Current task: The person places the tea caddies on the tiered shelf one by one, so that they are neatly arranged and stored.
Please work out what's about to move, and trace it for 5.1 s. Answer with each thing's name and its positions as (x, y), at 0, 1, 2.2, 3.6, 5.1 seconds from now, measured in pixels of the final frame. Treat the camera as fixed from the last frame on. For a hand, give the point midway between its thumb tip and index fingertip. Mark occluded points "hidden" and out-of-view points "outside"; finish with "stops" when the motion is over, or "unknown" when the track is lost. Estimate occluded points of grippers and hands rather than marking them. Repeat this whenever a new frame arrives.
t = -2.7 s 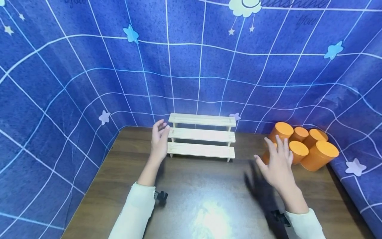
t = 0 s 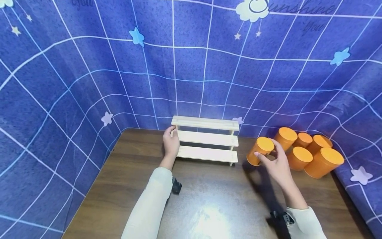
slim orange tea caddy: (260, 151) (239, 143) (217, 139) (203, 128) (193, 118)
right hand: (258, 146) (239, 138) (214, 132) (199, 123) (189, 112)

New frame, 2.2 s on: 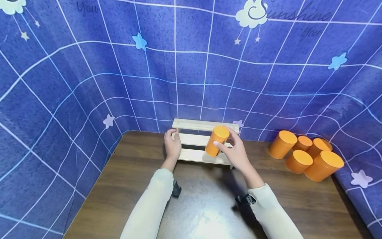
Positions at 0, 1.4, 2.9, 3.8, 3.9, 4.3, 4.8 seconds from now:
slim orange tea caddy: (217, 141) (203, 130) (194, 121) (188, 114) stops
right hand: (215, 135) (200, 125) (190, 115) (185, 121) stops

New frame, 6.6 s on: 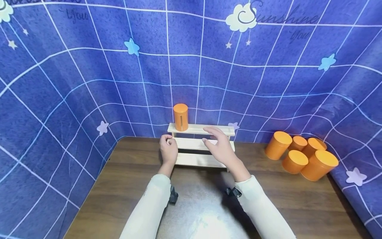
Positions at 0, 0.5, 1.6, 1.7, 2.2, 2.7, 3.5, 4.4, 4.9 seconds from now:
right hand: (199, 134) (211, 141) (235, 149) (239, 149) (253, 146) (279, 143) (315, 147) (320, 159) (319, 158)

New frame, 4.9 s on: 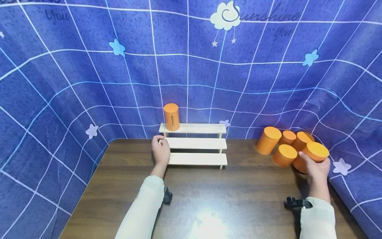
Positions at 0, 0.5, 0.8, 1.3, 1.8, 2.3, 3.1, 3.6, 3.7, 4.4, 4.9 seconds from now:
large orange tea caddy: (311, 157) (316, 151) (314, 147) (313, 144) (301, 140) (294, 138) (283, 137) (276, 138) (274, 138) (267, 142) (263, 143)
right hand: (307, 152) (312, 147) (309, 144) (308, 140) (299, 138) (294, 135) (284, 133) (277, 133) (275, 134) (269, 135) (267, 133)

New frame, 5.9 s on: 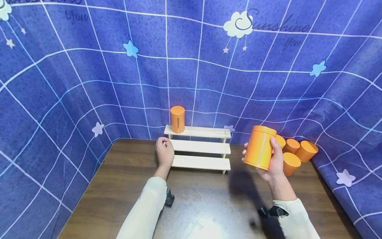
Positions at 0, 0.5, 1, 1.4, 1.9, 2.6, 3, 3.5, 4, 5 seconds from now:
large orange tea caddy: (260, 147) (255, 144) (249, 140) (242, 136) (234, 133) (224, 128) (220, 124) (216, 119) (203, 118) (196, 119)
right hand: (258, 137) (253, 133) (248, 130) (239, 127) (232, 124) (223, 118) (219, 115) (214, 112) (200, 113) (194, 115)

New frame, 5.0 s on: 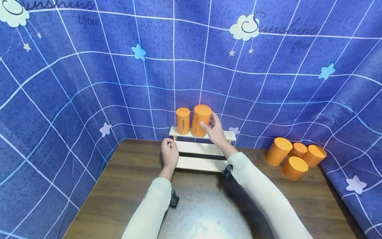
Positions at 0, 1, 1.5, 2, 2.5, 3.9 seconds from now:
right hand: (200, 117) (199, 120) (199, 120) (200, 121) (204, 123) (225, 134)

